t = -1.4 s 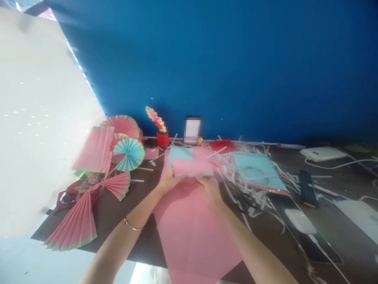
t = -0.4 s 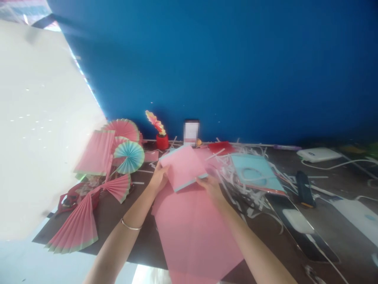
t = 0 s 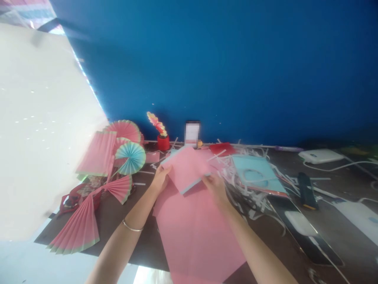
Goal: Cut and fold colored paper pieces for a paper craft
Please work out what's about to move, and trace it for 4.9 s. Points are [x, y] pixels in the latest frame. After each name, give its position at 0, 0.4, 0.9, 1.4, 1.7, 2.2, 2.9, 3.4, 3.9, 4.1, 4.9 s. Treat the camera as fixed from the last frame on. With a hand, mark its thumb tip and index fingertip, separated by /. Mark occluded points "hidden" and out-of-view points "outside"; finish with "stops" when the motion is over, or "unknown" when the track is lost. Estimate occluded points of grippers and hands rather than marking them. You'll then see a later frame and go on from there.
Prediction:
pink paper square with blue edges: [187, 170] [189, 173] [188, 181] [183, 169] [180, 167] [188, 164] [189, 170] [190, 170] [192, 168] [195, 169] [186, 170]
large pink paper sheet: [196, 236] [196, 236] [196, 236] [196, 236] [196, 236] [196, 236] [196, 236] [196, 236] [202, 238] [198, 230] [181, 204]
left hand: [171, 164]/[170, 159] [172, 167]/[172, 160] [176, 169]/[176, 173] [166, 163]/[169, 166] [164, 162]/[167, 163] [169, 174]/[172, 163] [173, 178]/[177, 179] [174, 176]/[177, 174] [207, 218]/[205, 209] [208, 215]/[205, 195] [184, 186]/[188, 177]
right hand: [201, 175]/[200, 177] [207, 173]/[206, 177] [210, 172]/[208, 178] [201, 178]/[202, 169] [194, 188]/[194, 179] [202, 177]/[201, 175] [203, 183]/[202, 185] [204, 182]/[202, 186] [204, 181]/[202, 186] [203, 182]/[201, 186] [202, 179]/[202, 178]

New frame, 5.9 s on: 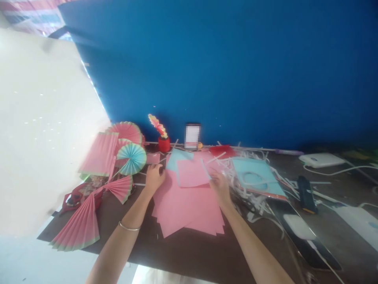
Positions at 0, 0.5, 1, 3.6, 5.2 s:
pink paper square with blue edges: [193, 174] [182, 178] [165, 167] [175, 170] [174, 169]
blue and orange paper pack: [257, 177] [257, 177] [257, 177] hidden [246, 157]
left hand: [163, 170]/[163, 166] [180, 190]/[180, 177] [173, 177]/[174, 174] [172, 182]/[182, 181] [173, 182]/[181, 181]
right hand: [210, 180]/[209, 174] [208, 181]/[206, 179] [204, 186]/[207, 187] unknown

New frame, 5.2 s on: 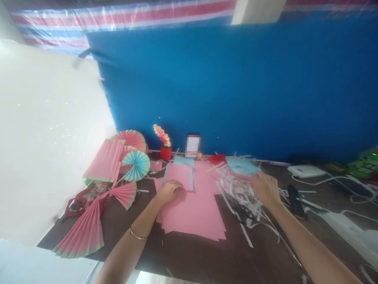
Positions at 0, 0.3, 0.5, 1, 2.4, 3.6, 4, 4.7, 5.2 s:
plain pink paper piece: hidden hidden [264, 167] [220, 156] [198, 184] stops
left hand: [176, 189]/[184, 188] [176, 187]/[184, 189] [176, 188]/[184, 189] [181, 186]/[185, 177] [186, 197]/[189, 196] [185, 192]/[180, 195] [185, 192]/[180, 195] [182, 195]/[189, 191] [185, 192]/[186, 193]

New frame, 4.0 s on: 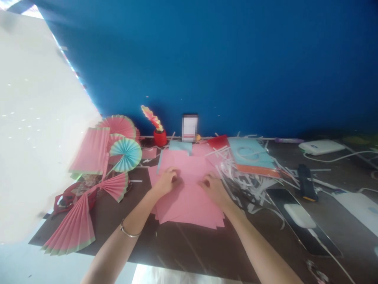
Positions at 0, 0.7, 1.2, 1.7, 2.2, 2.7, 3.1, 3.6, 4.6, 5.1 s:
left hand: [181, 180]/[175, 183] [178, 183]/[185, 178] [180, 179]/[181, 181] [182, 184]/[182, 186] [181, 181]/[178, 185] [177, 182]/[178, 183] [176, 183]/[177, 184] [175, 183]/[180, 180] [199, 203]/[194, 183] [198, 202]/[194, 183]

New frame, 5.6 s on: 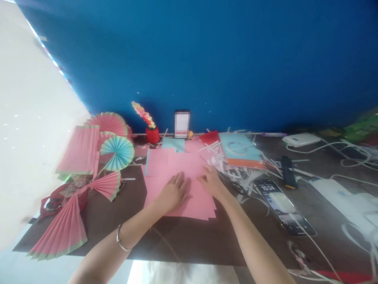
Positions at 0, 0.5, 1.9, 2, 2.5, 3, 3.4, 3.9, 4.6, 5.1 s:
left hand: [191, 195]/[190, 179] [187, 195]/[189, 178] [174, 182]/[178, 181] [175, 180]/[177, 181] [177, 175]/[180, 174] [175, 176]/[177, 177] [170, 171]/[173, 171] [175, 170]/[168, 156] [172, 166]/[170, 166] [175, 169]/[171, 164]
right hand: [196, 176]/[198, 175] [196, 176]/[201, 178] [197, 175]/[202, 178] [197, 175]/[201, 177] [190, 177]/[187, 179] [192, 177]/[189, 178] [201, 172]/[196, 172] [197, 169]/[198, 168] [199, 168]/[197, 169] [192, 181]/[185, 175]

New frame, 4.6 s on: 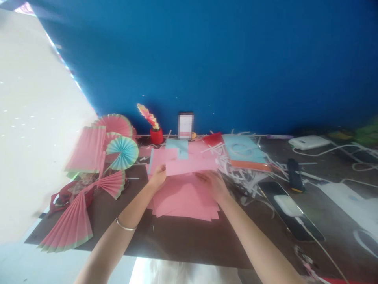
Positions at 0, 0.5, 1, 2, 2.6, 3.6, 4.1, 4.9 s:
pink paper square with blue edges: [161, 157] [161, 157] [156, 157] [150, 157] stops
left hand: [175, 166]/[174, 166] [178, 169]/[175, 165] [181, 172]/[178, 162] [179, 177]/[185, 178] [183, 181]/[187, 179] [181, 180]/[186, 180] [181, 180]/[185, 180] [178, 179]/[183, 178]
right hand: [202, 169]/[200, 170] [195, 181]/[188, 175] [196, 178]/[188, 177] [195, 181]/[194, 184] [193, 182]/[190, 184] [194, 181]/[186, 181] [194, 181]/[188, 180] [195, 179]/[191, 178]

